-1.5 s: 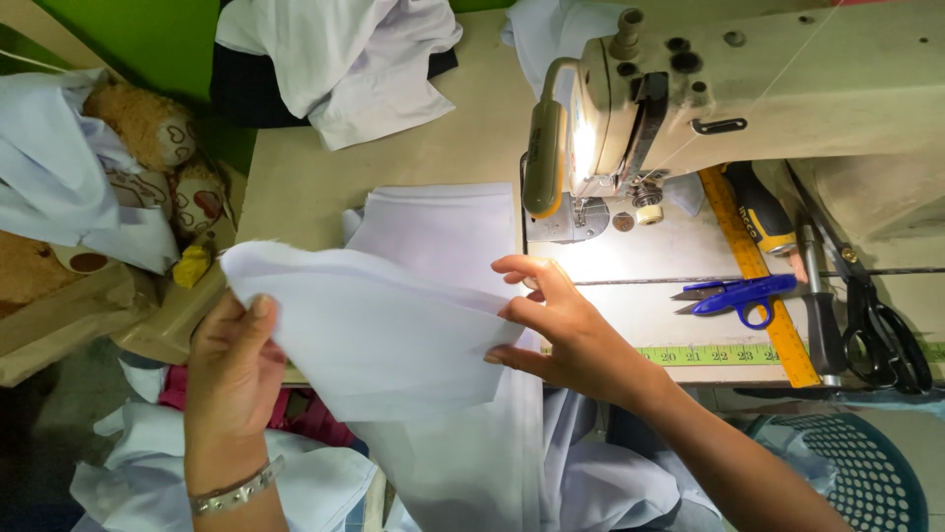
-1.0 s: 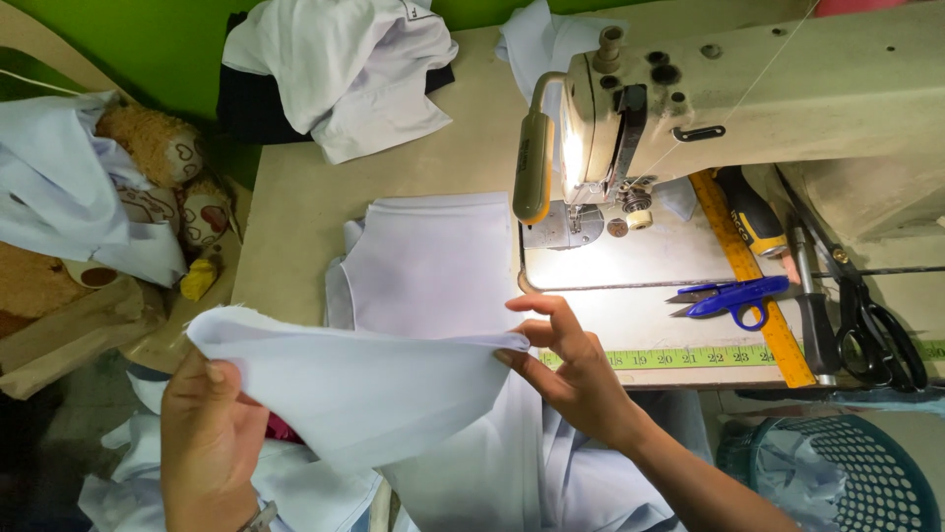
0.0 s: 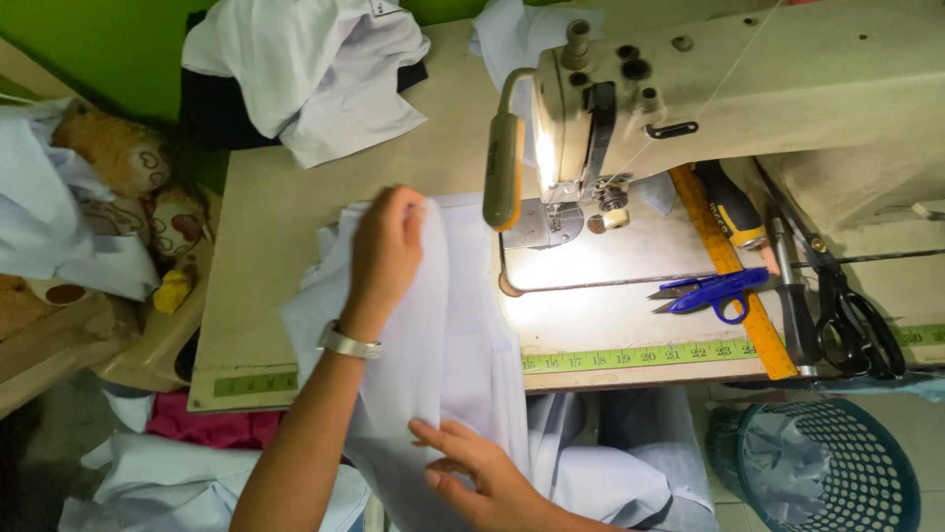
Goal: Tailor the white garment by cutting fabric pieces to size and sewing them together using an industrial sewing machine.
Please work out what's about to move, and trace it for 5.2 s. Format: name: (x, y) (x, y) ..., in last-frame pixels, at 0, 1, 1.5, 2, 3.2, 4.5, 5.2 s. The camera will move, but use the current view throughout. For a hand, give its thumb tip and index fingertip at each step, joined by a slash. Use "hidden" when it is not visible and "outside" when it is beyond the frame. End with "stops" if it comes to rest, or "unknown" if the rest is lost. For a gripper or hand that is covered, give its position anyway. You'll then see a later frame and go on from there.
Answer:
small white fabric sleeve piece: (387, 332) (419, 310) (422, 308) (424, 299) (413, 306) (407, 317) (400, 323)
left hand: (407, 209)/(412, 212) (438, 223)/(467, 210) (448, 223)/(462, 217) (446, 202)/(441, 207) (465, 248)/(463, 253) (455, 254)/(459, 256) (436, 235)/(431, 241)
right hand: (432, 473)/(412, 425) (455, 438)/(438, 389) (447, 432)/(433, 382) (524, 308)/(508, 289) (471, 218)/(464, 226) (445, 199)/(444, 215) (458, 183)/(435, 209)

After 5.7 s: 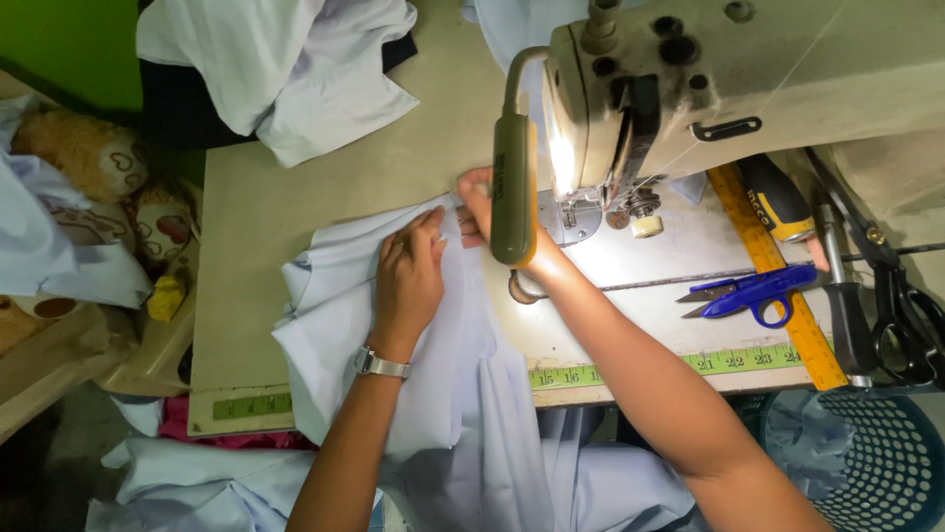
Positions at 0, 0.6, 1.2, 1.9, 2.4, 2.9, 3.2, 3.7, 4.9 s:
small white fabric sleeve piece: (402, 340) (400, 346) (398, 342) (401, 324) (389, 323) (384, 327) (375, 331) (377, 333) (370, 345)
left hand: (448, 240)/(438, 241) (441, 234)/(432, 237) (428, 214)/(418, 217) (437, 198)/(434, 205) (437, 204)/(436, 198) (450, 252)/(443, 232) (455, 258)/(446, 254) (457, 308)/(451, 277) (484, 355)/(446, 315)
right hand: (468, 176)/(466, 182) (491, 379)/(495, 349) (461, 424)/(469, 402) (462, 406)/(481, 415) (447, 426)/(429, 402) (454, 443)/(437, 397) (462, 442)/(446, 398) (471, 454)/(455, 404) (504, 442)/(490, 392)

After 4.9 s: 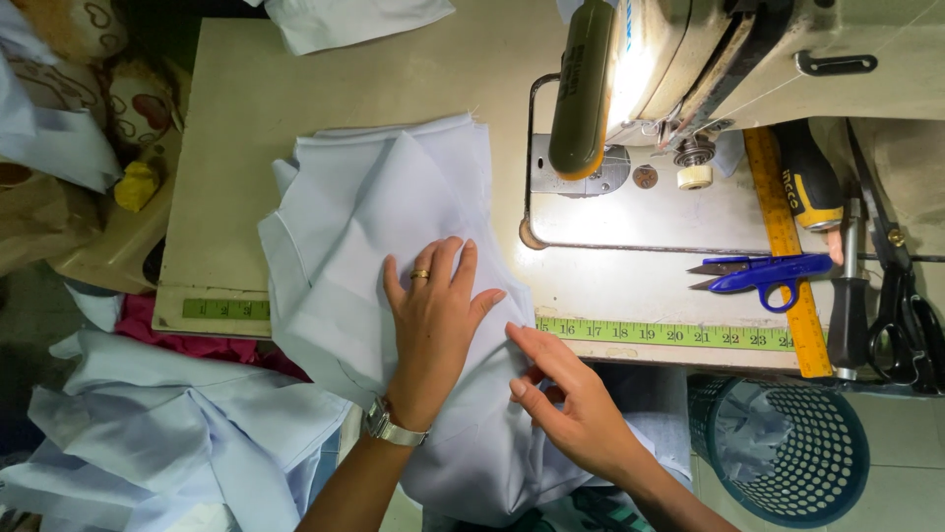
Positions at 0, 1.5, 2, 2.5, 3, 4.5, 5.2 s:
small white fabric sleeve piece: (376, 266) outside (445, 35) stops
large folded white garment body: (472, 362) (472, 362) (472, 362) (437, 289) (446, 284) (442, 290) (454, 297)
left hand: (501, 293)/(469, 244) (449, 53)/(432, 8) (503, 302)/(511, 296) (522, 338)/(504, 317) (510, 317)/(500, 329) (501, 336)/(493, 338) (503, 339)/(495, 354)
right hand: (516, 380)/(505, 331) (529, 300)/(539, 292) (529, 387)/(541, 393) (516, 356)/(534, 362) (522, 361)/(516, 358) (520, 357)/(513, 321) (537, 338)/(521, 331)

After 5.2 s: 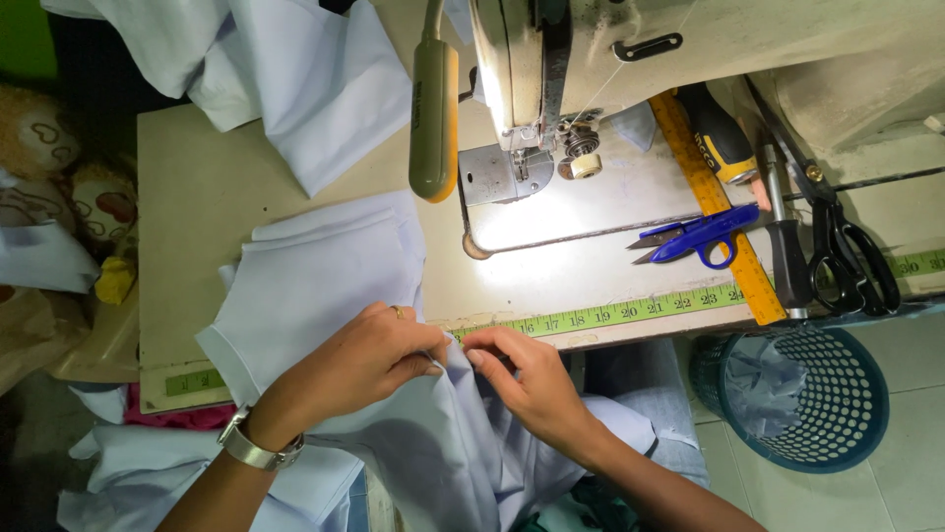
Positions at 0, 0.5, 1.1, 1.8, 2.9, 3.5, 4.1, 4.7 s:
large folded white garment body: (354, 340) (377, 338) (390, 327) (397, 334) (375, 355) (367, 366) (406, 333) (407, 322)
left hand: (439, 362)/(432, 378) (452, 345)/(446, 354) (501, 322)/(489, 309) (467, 300)/(463, 309) (369, 307)/(375, 316) (374, 299)/(370, 305) (464, 276)/(487, 296) (489, 275)/(478, 264)
right hand: (472, 354)/(460, 350) (482, 344)/(483, 346) (501, 318)/(496, 316) (509, 341)/(503, 328) (476, 359)/(477, 371) (452, 393)/(471, 388) (543, 397)/(540, 382) (515, 330)/(498, 313)

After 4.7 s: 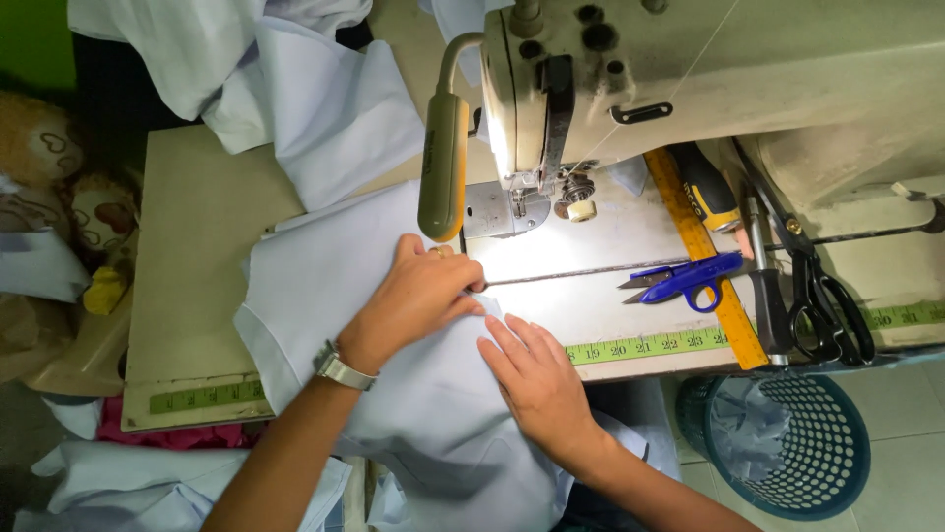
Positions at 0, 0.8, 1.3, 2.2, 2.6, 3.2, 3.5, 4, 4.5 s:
large black tailor's shears: (803, 256) (803, 256) (803, 256) (803, 256) (803, 256) (823, 259) (789, 404) (683, 373) (670, 356)
left hand: (479, 305)/(469, 294) (388, 239)/(401, 219) (429, 255)/(428, 225) (503, 322)/(463, 271) (505, 330)/(464, 273) (510, 337)/(466, 279) (506, 332)/(462, 274) (498, 323)/(451, 268) (498, 324)/(441, 265)
right hand: (502, 361)/(486, 343) (523, 366)/(510, 342) (524, 367)/(517, 344) (512, 373)/(511, 327) (594, 351)/(598, 316) (855, 329)/(851, 298) (836, 467)/(805, 458) (706, 413)/(737, 404) (691, 392)/(716, 377)

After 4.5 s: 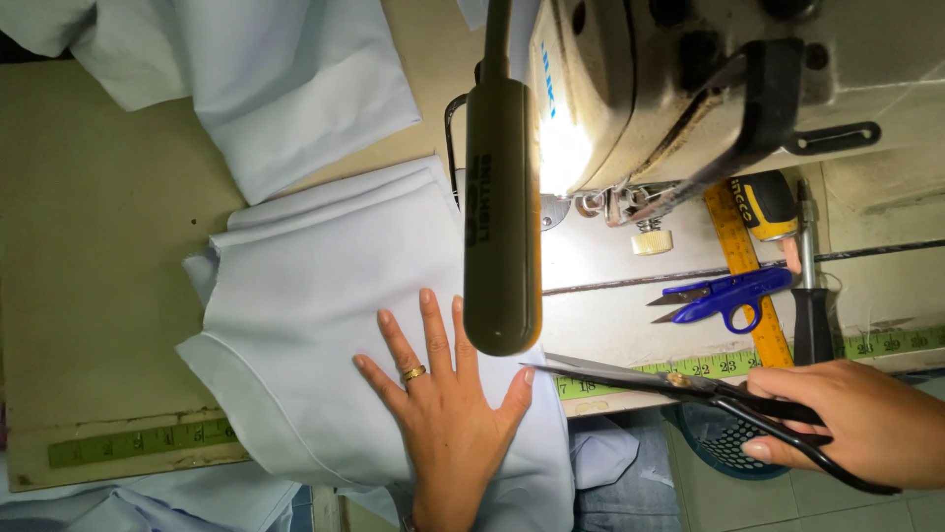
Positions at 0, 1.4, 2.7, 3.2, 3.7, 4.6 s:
large black tailor's shears: (712, 392) (707, 428) (720, 410) (731, 405) (731, 404) (710, 406)
left hand: (525, 368)/(455, 297) (509, 373)/(478, 351) (535, 377)/(472, 301) stops
right hand: (744, 445)/(772, 427) (757, 478)/(784, 483) (753, 468)/(781, 454) (764, 457)/(797, 445) (763, 451)/(796, 444) (738, 457)/(755, 452)

